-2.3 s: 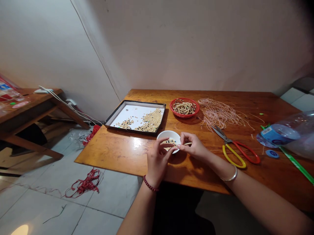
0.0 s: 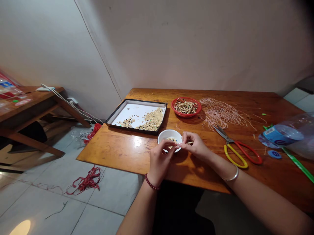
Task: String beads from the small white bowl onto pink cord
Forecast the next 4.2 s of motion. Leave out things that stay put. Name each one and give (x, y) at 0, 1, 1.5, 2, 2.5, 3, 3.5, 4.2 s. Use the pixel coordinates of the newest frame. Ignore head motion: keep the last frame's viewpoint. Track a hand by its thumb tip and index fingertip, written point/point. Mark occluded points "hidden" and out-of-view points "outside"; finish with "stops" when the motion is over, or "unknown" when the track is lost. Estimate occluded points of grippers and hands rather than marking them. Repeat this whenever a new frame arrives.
left hand: (177, 147)/(176, 145) (177, 148)/(179, 146) (175, 147)/(175, 147) (172, 147)/(170, 148) (178, 155)/(176, 149) (178, 155)/(177, 148) (178, 155)/(176, 149) (176, 148)/(172, 142)
right hand: (177, 145)/(186, 145) (178, 142)/(182, 144) (175, 145)/(174, 144) (181, 133)/(181, 138) (184, 131)/(181, 135) (183, 132)/(185, 137) (182, 133)/(185, 138) (177, 147)/(183, 146)

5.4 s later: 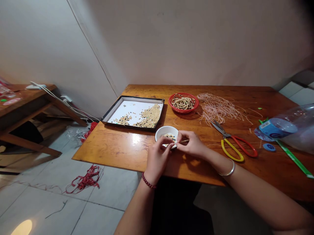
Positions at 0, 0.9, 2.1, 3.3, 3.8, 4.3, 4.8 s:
pink cord strung with beads: (184, 141) (184, 134) (182, 135) (181, 141) (182, 141) (180, 143) (183, 139)
left hand: (174, 144)/(175, 143) (172, 147)/(172, 149) (175, 151)/(175, 145) (171, 141)/(167, 139) (171, 142)/(167, 139) (173, 144)/(172, 141) (173, 147)/(170, 147)
right hand: (175, 145)/(179, 145) (181, 131)/(183, 133) (176, 135)/(177, 135) (174, 144)/(177, 144) (174, 144)/(176, 144) (174, 147)/(172, 144) (175, 140)/(177, 140)

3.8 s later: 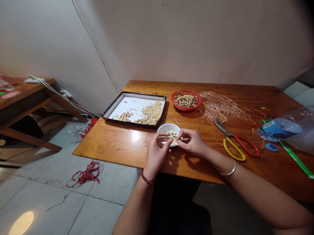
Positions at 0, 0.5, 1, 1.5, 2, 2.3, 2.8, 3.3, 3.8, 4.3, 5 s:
left hand: (173, 139)/(169, 136) (175, 141)/(174, 139) (175, 145)/(172, 145) (176, 148)/(175, 145) (175, 147)/(173, 146) (176, 147)/(174, 147) (171, 140)/(170, 137) (173, 141)/(169, 137) (173, 141)/(170, 137) (172, 141)/(172, 136) (177, 149)/(174, 145)
right hand: (176, 142)/(178, 142) (176, 144)/(174, 142) (177, 137)/(178, 138) (178, 138)/(179, 138) (178, 137)/(178, 138) (178, 138)/(178, 138) (178, 138)/(179, 138) (177, 141)/(178, 141) (176, 141)/(177, 141) (176, 143)/(172, 139) (177, 136)/(176, 136)

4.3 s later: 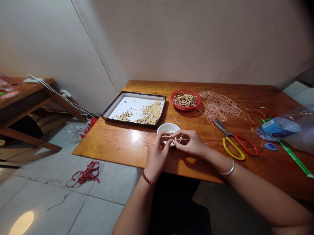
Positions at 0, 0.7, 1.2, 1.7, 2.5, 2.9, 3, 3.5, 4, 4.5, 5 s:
pink cord strung with beads: (182, 139) (184, 135) (184, 135) (182, 137) (182, 138) (182, 138) (182, 138) (177, 138) (177, 138) (173, 133) (169, 134)
left hand: (172, 140)/(172, 136) (177, 149)/(173, 145) (176, 146)/(177, 145) (171, 140)/(169, 136) (174, 140)/(167, 134) (173, 140)/(168, 135) (173, 140)/(168, 135) (175, 142)/(171, 135) (175, 140)/(176, 140) (165, 135)/(166, 136) (162, 135)/(163, 135)
right hand: (175, 143)/(171, 139) (176, 136)/(176, 136) (177, 135)/(176, 135) (175, 139)/(174, 139) (175, 140)/(174, 140) (174, 140)/(175, 140) (175, 141)/(175, 140) (177, 139)/(179, 139) (178, 137)/(180, 138) (184, 126)/(181, 123) (176, 136)/(176, 136)

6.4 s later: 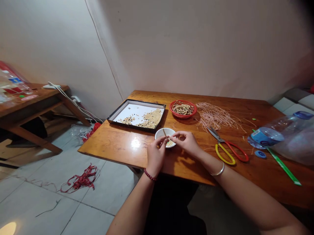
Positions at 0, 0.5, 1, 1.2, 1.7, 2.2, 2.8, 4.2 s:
pink cord strung with beads: (165, 134) (173, 136) (176, 134) (176, 133) (174, 134) stops
left hand: (168, 140)/(169, 137) (170, 142)/(172, 139) (173, 141)/(172, 138) (172, 142)/(172, 138) (170, 141)/(169, 142) (167, 141)/(168, 141) (171, 143)/(171, 144) (170, 141)/(171, 140)
right hand: (171, 137)/(171, 138) (176, 131)/(175, 132) (180, 127)/(179, 129) (180, 126)/(180, 128) (179, 128)/(179, 130) (178, 128)/(177, 130) (178, 129)/(175, 132) (173, 135)/(175, 142)

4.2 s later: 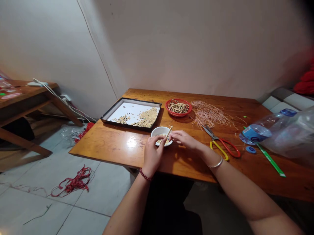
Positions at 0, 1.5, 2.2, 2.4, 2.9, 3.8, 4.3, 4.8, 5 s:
right hand: (169, 134)/(170, 141) (176, 126)/(176, 129) (180, 123)/(180, 127) (182, 121)/(182, 126) (180, 123)/(180, 127) (175, 125)/(176, 128) (178, 123)/(178, 127) (170, 136)/(169, 139) (169, 138)/(168, 141)

